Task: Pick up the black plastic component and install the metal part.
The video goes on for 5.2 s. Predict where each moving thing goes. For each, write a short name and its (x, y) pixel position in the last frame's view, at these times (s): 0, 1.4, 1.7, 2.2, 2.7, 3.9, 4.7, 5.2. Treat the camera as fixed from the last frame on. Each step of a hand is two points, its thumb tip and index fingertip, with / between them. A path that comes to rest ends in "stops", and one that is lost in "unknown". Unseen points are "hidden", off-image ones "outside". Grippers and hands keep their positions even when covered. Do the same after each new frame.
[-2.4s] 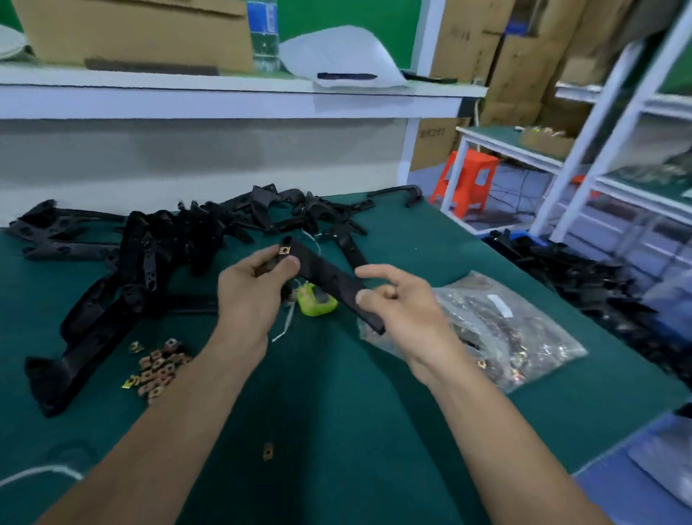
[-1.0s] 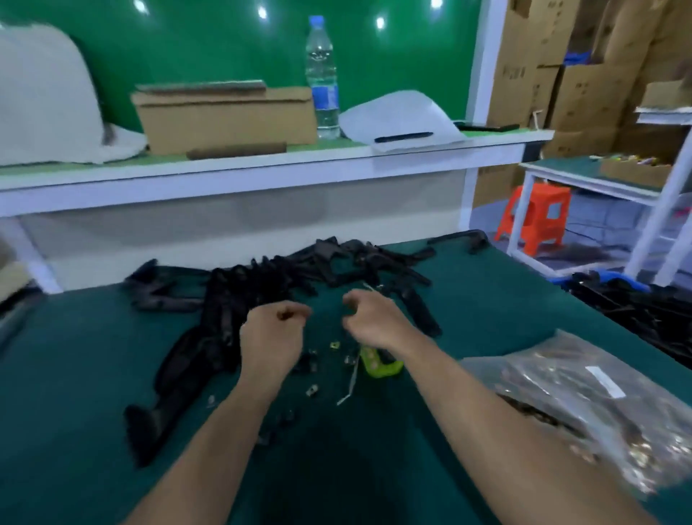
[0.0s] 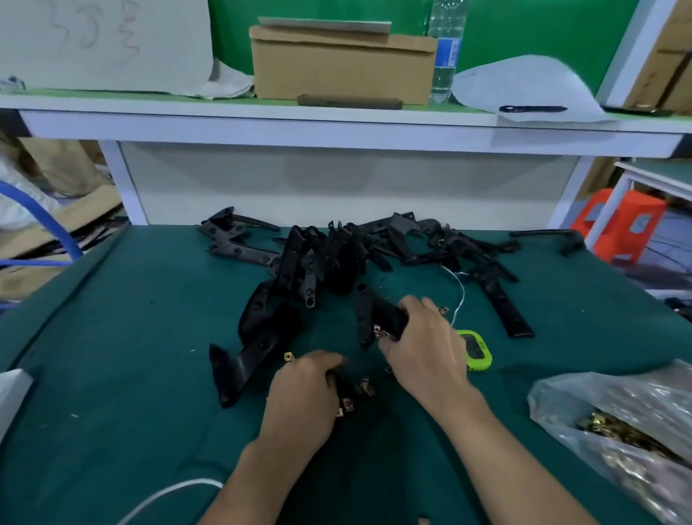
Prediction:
black plastic bracket: (387, 316) (417, 351) (411, 355) (399, 370) (414, 362) (392, 362) (388, 365) (383, 371)
small brass clip nut: hidden hidden hidden (372, 364) (349, 356) (361, 360) (359, 361) (368, 357)
left hand: (320, 375)/(347, 360) (361, 359)/(364, 374) (356, 361)/(364, 360) (361, 370)/(366, 358) (348, 357)/(345, 351) (354, 356)/(362, 359) (353, 355)/(359, 360) (357, 360)/(354, 337)
right hand: (383, 331)/(397, 311) (426, 359)/(430, 355) (415, 359)/(417, 364) (384, 367)/(382, 370) (419, 375)/(405, 371) (408, 376)/(408, 370) (408, 375)/(407, 371) (414, 380)/(397, 369)

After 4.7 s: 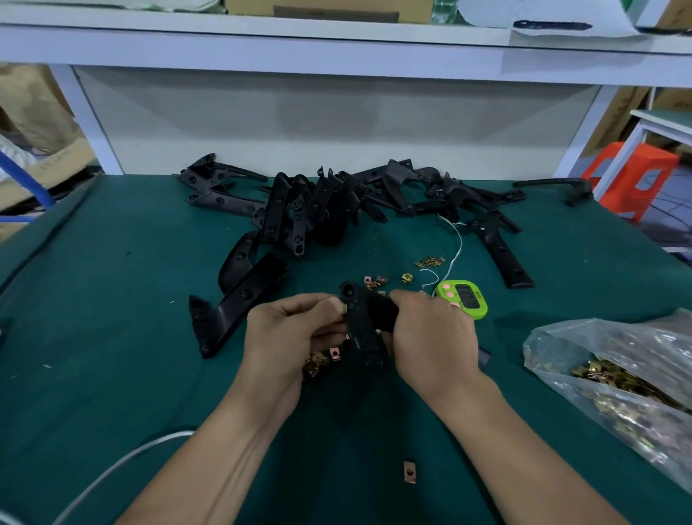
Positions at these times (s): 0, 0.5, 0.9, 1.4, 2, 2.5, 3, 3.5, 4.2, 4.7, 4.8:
black plastic bracket: (376, 314) (370, 320) (389, 308) (391, 317) (410, 290) (399, 310) (399, 313) (398, 313) (399, 311) stops
small brass clip nut: (344, 308) (354, 305) (362, 302) (372, 288) (421, 254) (380, 285) (378, 287) (376, 290) (378, 290) (377, 291) (374, 295)
small brass clip nut: hidden hidden hidden hidden (366, 321) (368, 321) (369, 322) (371, 322) (378, 327) stops
left hand: (338, 303)/(344, 308) (342, 308)/(339, 284) (382, 321)/(387, 317) (323, 311)/(341, 298) (365, 326)/(375, 308) (342, 312)/(341, 310) (349, 310)/(362, 307) (365, 329)/(360, 328) (372, 327)/(383, 316) (375, 332)/(379, 328) (372, 338)/(377, 334)
right hand: (398, 325)/(396, 320) (403, 329)/(386, 319) (417, 322)/(407, 317) (390, 324)/(402, 328) (373, 317)/(382, 336) (399, 317)/(407, 315) (404, 322)/(405, 319) (405, 326)/(407, 319) (407, 324)/(410, 317) (421, 325)/(414, 309) (431, 326)/(413, 306)

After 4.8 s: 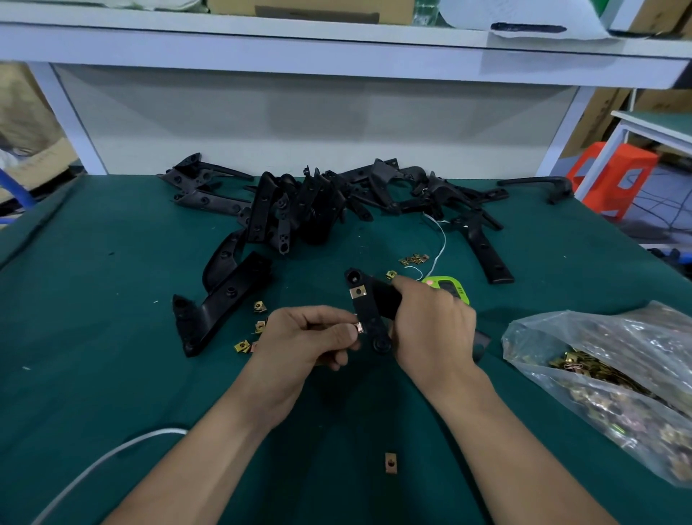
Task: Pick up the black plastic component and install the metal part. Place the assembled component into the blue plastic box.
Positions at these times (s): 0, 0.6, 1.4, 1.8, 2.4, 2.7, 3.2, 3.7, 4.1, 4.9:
black plastic bracket: (382, 303) (370, 314) (374, 309) (373, 309) (572, 268) outside hidden hidden hidden hidden
black plastic bracket: hidden hidden hidden hidden hidden hidden hidden hidden (385, 172) (367, 221)
small brass clip nut: (358, 291) (345, 301) (351, 290) (345, 296) (527, 213) outside hidden hidden hidden hidden
left hand: (355, 333)/(359, 329) (356, 336)/(357, 303) (365, 324)/(365, 293) (345, 322)/(347, 292) (525, 242)/(528, 217) outside outside (384, 248)/(404, 250) (317, 329)/(318, 305) (299, 307)/(319, 295)
right hand: (414, 321)/(396, 302) (388, 328)/(382, 316) (379, 328)/(381, 312) (379, 328)/(382, 314) (590, 315)/(588, 274) outside outside (473, 267)/(467, 246) (378, 224)/(385, 186) (372, 237)/(361, 217)

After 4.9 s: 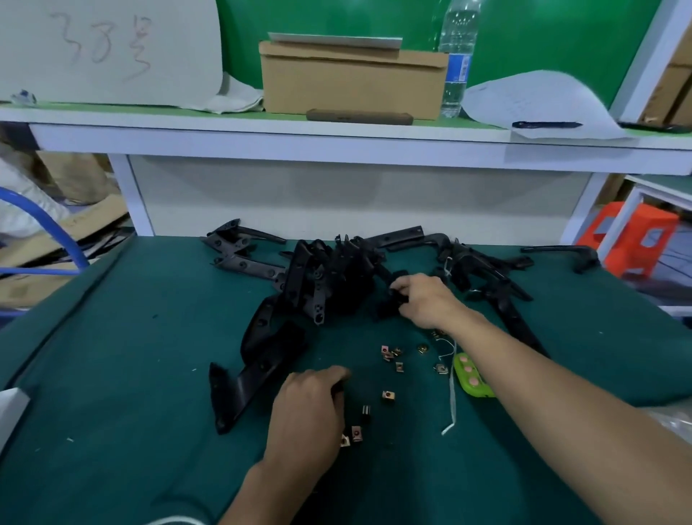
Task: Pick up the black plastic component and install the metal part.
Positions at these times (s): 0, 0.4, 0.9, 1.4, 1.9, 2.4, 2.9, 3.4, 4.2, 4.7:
black plastic bracket: (398, 292) (401, 304) (391, 323) (444, 294) (415, 377) (413, 363) (402, 374) (411, 344) (428, 370) (418, 384)
black plastic bracket: (383, 303) (379, 298) (360, 322) stops
small brass clip nut: hidden hidden hidden hidden hidden (367, 380) (378, 390) (348, 393) (381, 386) (359, 366)
left hand: (335, 383)/(354, 371) (408, 422)/(412, 370) (350, 377)/(361, 344) (341, 389)/(365, 366) (360, 387)/(372, 378) (361, 386)/(372, 375) (374, 394)/(385, 389) (347, 393)/(353, 386) (390, 397)/(398, 380) (355, 368)/(376, 353)
right hand: (402, 308)/(391, 287) (421, 327)/(404, 303) (402, 339)/(381, 300) (438, 258)/(426, 267) (397, 407)/(409, 376) (397, 379)/(410, 376) (381, 391)/(386, 397) (400, 367)/(410, 365) (385, 381)/(399, 376) (445, 394)/(405, 360)

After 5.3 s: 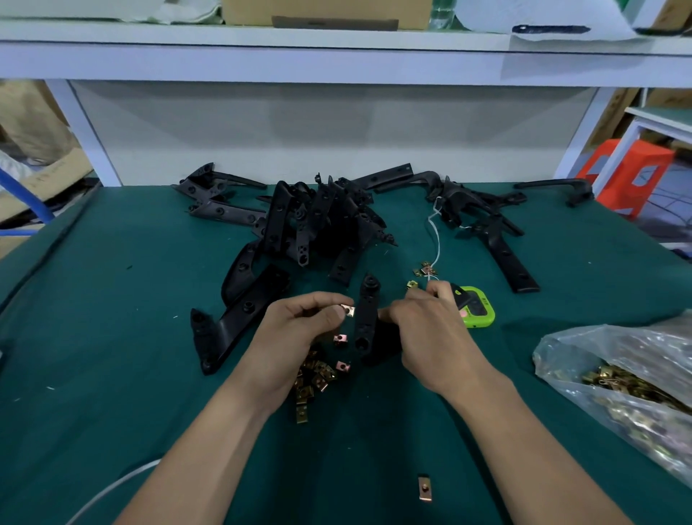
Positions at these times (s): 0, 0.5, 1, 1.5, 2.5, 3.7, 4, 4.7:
black plastic bracket: (381, 328) (374, 333) (360, 354) (366, 341) (396, 326) (369, 344) (375, 334) (380, 340)
small brass clip nut: (348, 311) (346, 309) (342, 330) (352, 319) (396, 287) (357, 313) (369, 300) (372, 316)
small brass clip nut: hidden hidden hidden hidden (363, 331) (345, 325) (354, 332) (359, 346)
left hand: (345, 311)/(352, 306) (341, 312)/(349, 305) (339, 336)/(343, 332) (366, 337)/(384, 309) (361, 335)/(364, 332) (342, 314)/(355, 319) (357, 325)/(357, 317) (379, 357)/(394, 319)
right hand: (422, 333)/(376, 328) (417, 343)/(392, 340) (392, 358)/(384, 364) (380, 354)/(376, 358) (427, 338)/(407, 333) (400, 352)/(390, 360) (412, 346)/(388, 340) (394, 356)/(397, 351)

